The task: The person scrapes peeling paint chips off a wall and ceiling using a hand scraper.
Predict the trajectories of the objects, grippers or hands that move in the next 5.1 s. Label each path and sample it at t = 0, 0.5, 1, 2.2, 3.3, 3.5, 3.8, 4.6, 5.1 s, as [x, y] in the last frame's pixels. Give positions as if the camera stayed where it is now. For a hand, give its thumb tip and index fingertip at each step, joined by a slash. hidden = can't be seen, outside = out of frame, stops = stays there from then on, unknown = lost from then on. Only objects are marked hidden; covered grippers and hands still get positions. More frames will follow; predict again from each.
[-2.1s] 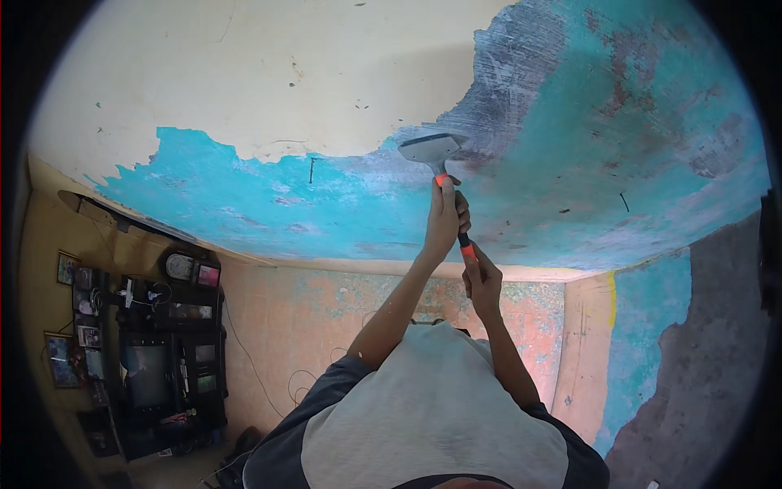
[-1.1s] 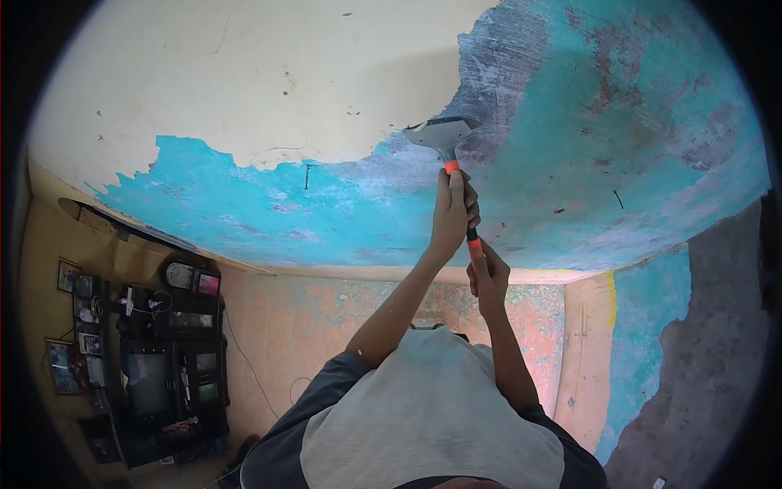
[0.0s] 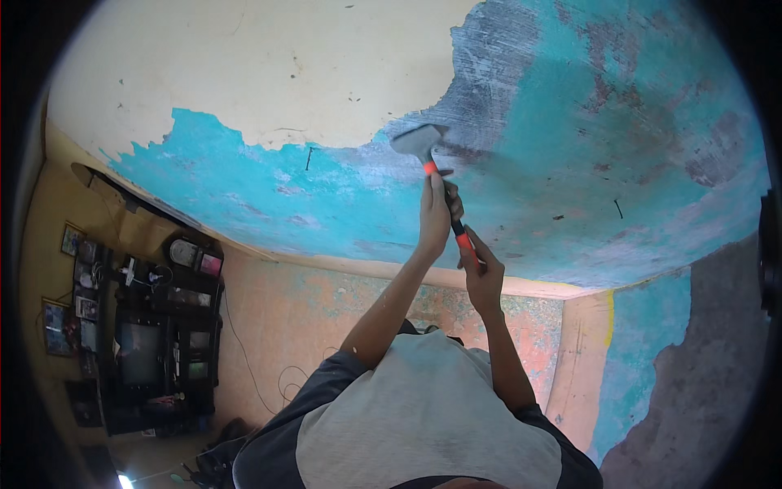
hand scraper with black and orange handle: [444, 193] [428, 186] [419, 187] [428, 189] [435, 186] [425, 186] [425, 187] [424, 196] [418, 193]
left hand: [434, 169]/[452, 171] [418, 168]/[430, 163] [410, 169]/[426, 169] [411, 166]/[432, 172] [404, 149]/[420, 163] [399, 151]/[416, 164] [395, 150]/[413, 163] [401, 156]/[415, 173] [399, 153]/[411, 171]
right hand: [465, 248]/[468, 229] [455, 242]/[457, 221] [448, 239]/[449, 221] [460, 238]/[463, 219] [466, 236]/[469, 217] [460, 237]/[463, 218] [457, 234]/[460, 218] [444, 248]/[445, 236] [440, 246]/[441, 233]

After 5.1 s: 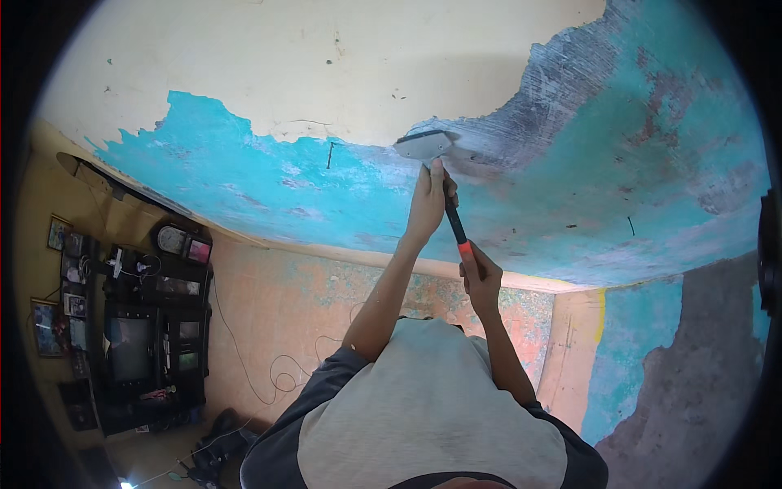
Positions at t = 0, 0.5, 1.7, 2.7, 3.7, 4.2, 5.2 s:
left hand: [435, 157]/[443, 175] [430, 149]/[441, 170] [435, 154]/[451, 177] [427, 149]/[444, 171] [424, 156]/[436, 177] [429, 164]/[431, 181] [419, 175]/[440, 182]
right hand: [465, 253]/[465, 238] [473, 246]/[473, 232] [483, 259]/[486, 236] [486, 250]/[490, 228] [468, 256]/[471, 234] [448, 255]/[446, 249] [439, 263]/[447, 251]

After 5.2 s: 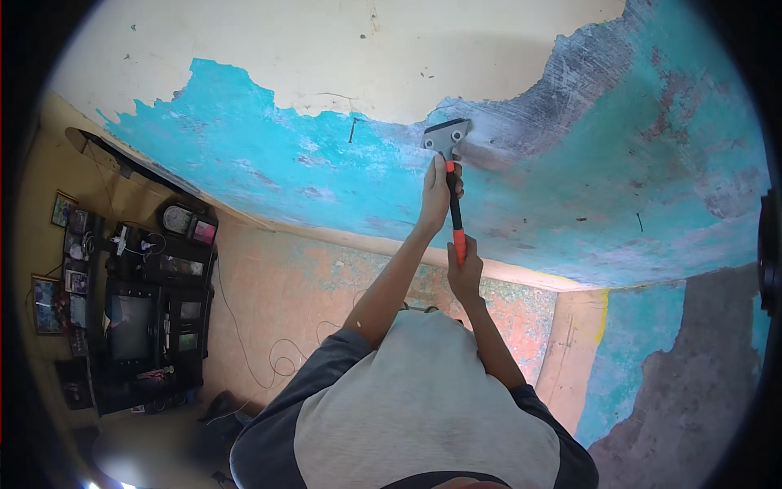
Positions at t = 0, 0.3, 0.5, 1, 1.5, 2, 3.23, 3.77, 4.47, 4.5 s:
hand scraper with black and orange handle: [453, 191] [453, 180] [447, 165] [450, 179] [454, 192] [450, 184] [452, 183] stops
left hand: [437, 155]/[457, 164] [437, 145]/[455, 159] [431, 128]/[451, 144] [433, 144]/[451, 161] [436, 151]/[453, 169] [435, 146]/[451, 167] [434, 140]/[451, 165] [434, 144]/[451, 169] [435, 134]/[451, 163] [438, 137]/[452, 165]
right hand: [451, 246]/[459, 235] [454, 239]/[465, 218] [451, 230]/[464, 205] [452, 240]/[462, 215] [454, 246]/[464, 222] stops

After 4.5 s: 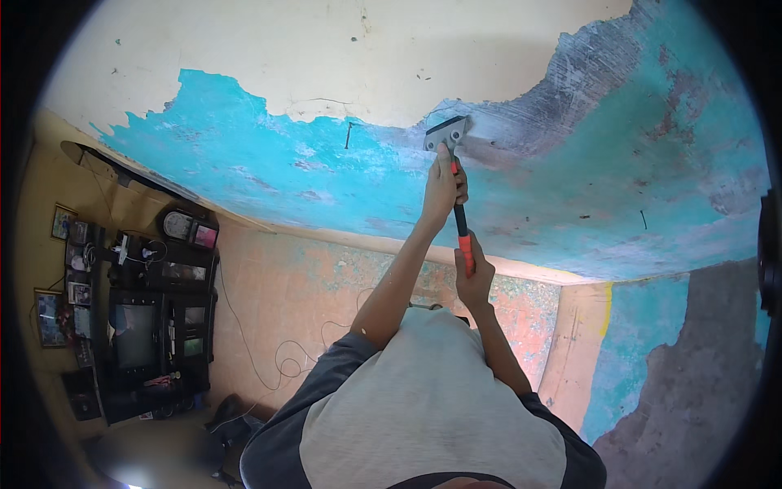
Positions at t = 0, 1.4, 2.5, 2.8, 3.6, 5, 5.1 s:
hand scraper with black and orange handle: [457, 192] [458, 193] [446, 176] [444, 177] [445, 186] [448, 194] [441, 188]
left hand: [439, 139]/[455, 167] [437, 139]/[454, 168] [433, 149]/[449, 164] [429, 148]/[445, 168] [433, 152]/[446, 173] [428, 151]/[443, 178] [423, 146]/[438, 173]

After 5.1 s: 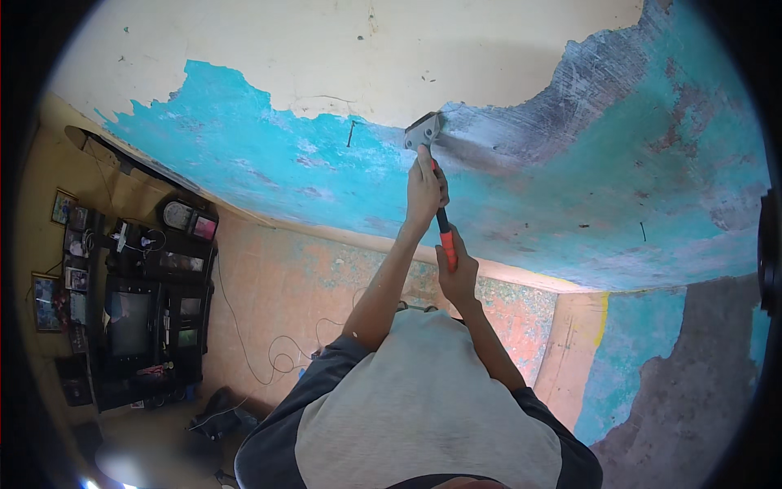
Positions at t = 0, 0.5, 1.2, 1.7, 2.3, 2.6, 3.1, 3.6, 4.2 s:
hand scraper with black and orange handle: [439, 191] [433, 192] [431, 185] [438, 201] [436, 202] [428, 193] [422, 196] [437, 201] [422, 192]
left hand: [422, 148]/[436, 176] [417, 147]/[433, 176] [411, 141]/[427, 169] [419, 167]/[433, 174] [414, 164]/[432, 173] [403, 158]/[421, 169] [395, 159]/[413, 173] [413, 158]/[428, 175] [394, 151]/[411, 169]

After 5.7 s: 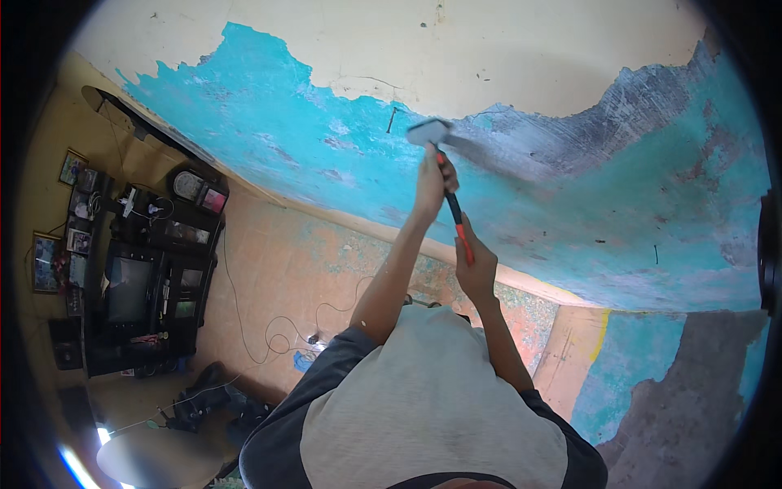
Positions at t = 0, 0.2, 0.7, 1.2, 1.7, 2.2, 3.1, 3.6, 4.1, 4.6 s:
hand scraper with black and orange handle: [450, 189] [444, 191] [449, 195] [452, 192] [432, 176] [438, 184] [450, 191] [448, 188] [459, 195] [460, 192]
left hand: [426, 143]/[441, 164] [423, 144]/[439, 165] [425, 145]/[441, 167] [424, 142]/[441, 164] [403, 131]/[421, 152] [409, 136]/[427, 159] [424, 139]/[439, 163] [425, 137]/[439, 160] [437, 141]/[451, 167] [431, 138]/[445, 163]
right hand: [459, 239]/[466, 213] [454, 244]/[460, 217] [456, 245]/[462, 219] [460, 240]/[466, 214] [452, 228]/[455, 200] [454, 234]/[458, 208] [458, 242]/[465, 215] [459, 239]/[465, 212] [465, 245]/[473, 217] [469, 243]/[477, 215]

